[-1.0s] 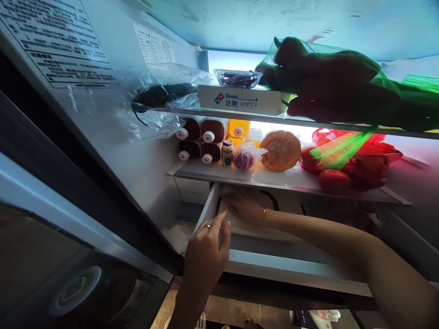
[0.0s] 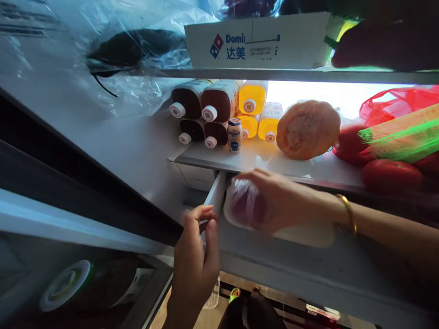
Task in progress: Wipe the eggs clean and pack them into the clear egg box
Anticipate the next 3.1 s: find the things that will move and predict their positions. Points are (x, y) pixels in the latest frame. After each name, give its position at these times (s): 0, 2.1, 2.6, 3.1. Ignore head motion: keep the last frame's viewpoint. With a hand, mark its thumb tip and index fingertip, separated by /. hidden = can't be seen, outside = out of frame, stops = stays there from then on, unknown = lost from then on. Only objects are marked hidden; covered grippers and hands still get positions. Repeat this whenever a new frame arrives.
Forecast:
left hand: (212, 222)/(211, 207) (237, 230)/(236, 229) (232, 223)/(235, 222) (232, 223)/(238, 223)
right hand: (255, 220)/(234, 178) (355, 238)/(348, 229) outside unknown

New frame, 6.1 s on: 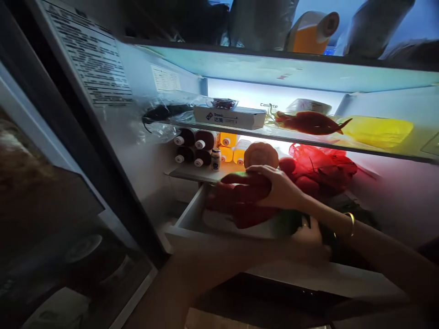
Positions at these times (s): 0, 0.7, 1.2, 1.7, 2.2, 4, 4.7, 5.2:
mesh bag of red peppers: (241, 198) (235, 211) (247, 213) (253, 208) (249, 201) hidden hidden hidden
mesh bag of green peppers: (329, 236) (331, 222) (331, 222) (331, 222) (331, 222) (241, 212) (237, 217) (245, 210)
left hand: (334, 256)/(316, 212) (213, 209)/(218, 206) (238, 224)/(245, 198) (246, 206)/(252, 202) (231, 203)/(244, 206) (242, 180)/(239, 192) (231, 200)/(230, 190) (237, 219)/(234, 192)
right hand: (255, 201)/(245, 171) (242, 217)/(241, 195) (254, 204)/(255, 192) (260, 213)/(261, 197) (272, 205)/(269, 207) (268, 203)/(274, 205) (259, 240)/(250, 193) (265, 210)/(250, 195)

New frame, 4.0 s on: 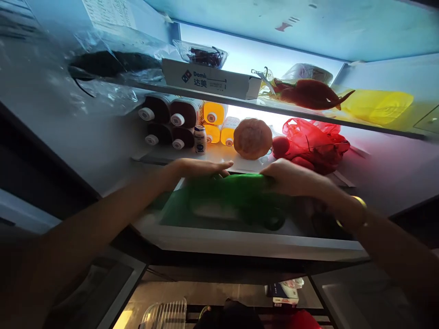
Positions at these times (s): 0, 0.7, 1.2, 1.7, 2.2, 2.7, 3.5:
mesh bag of green peppers: (233, 198) (229, 204) (236, 196) (238, 195) (243, 199) (246, 197) (245, 208)
left hand: (234, 164)/(231, 178) (222, 187)/(220, 176) (230, 207)/(224, 178) (235, 207)/(223, 205) (237, 215)/(243, 189) (238, 210)/(245, 178) (219, 218)/(223, 203)
right hand: (264, 188)/(271, 189) (253, 224)/(242, 177) (258, 194)/(242, 179) (253, 207)/(246, 178) (253, 208)/(247, 185) (260, 210)/(255, 184) (263, 223)/(259, 206)

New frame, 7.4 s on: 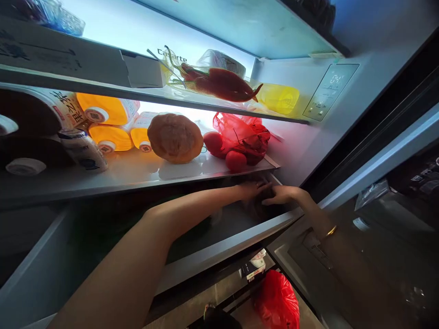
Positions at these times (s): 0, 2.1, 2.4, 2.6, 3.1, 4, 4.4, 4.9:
white and red plastic bag of carrots: (266, 201) hidden outside outside outside outside outside outside

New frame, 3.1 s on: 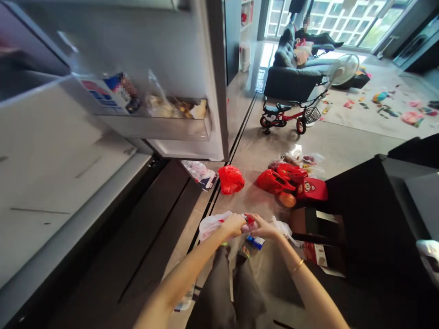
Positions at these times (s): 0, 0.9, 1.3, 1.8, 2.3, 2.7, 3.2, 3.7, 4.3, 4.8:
white and red plastic bag of carrots: (223, 226) (246, 219) (245, 219) stops
left hand: (239, 231)/(241, 229) (245, 222)/(246, 217) (239, 215)/(240, 212) (236, 218)/(236, 219) (241, 218)/(241, 214) (234, 229)/(235, 218) (238, 223)/(238, 222) (239, 224)/(240, 225) (233, 217)/(235, 213) (236, 217)/(236, 214)
right hand: (250, 231)/(245, 215) (254, 224)/(254, 218) (250, 225)/(252, 223) (246, 222)/(245, 222) (260, 221)/(259, 220) (258, 224)/(258, 222) (251, 225)/(251, 222) (250, 225)/(250, 222) unknown

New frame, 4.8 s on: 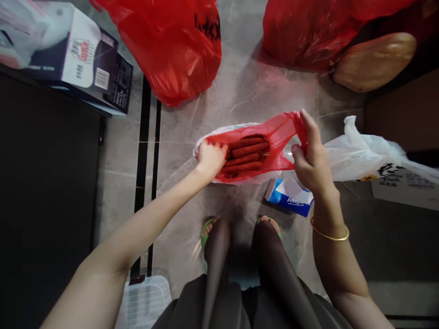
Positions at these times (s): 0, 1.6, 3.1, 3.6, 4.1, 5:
white and red plastic bag of carrots: (244, 154) (252, 155) (252, 153) (249, 151) (238, 152) (238, 152)
left hand: (223, 154)/(222, 147) (222, 162)/(226, 159) (236, 160)/(234, 152) (233, 153)/(233, 155) unknown

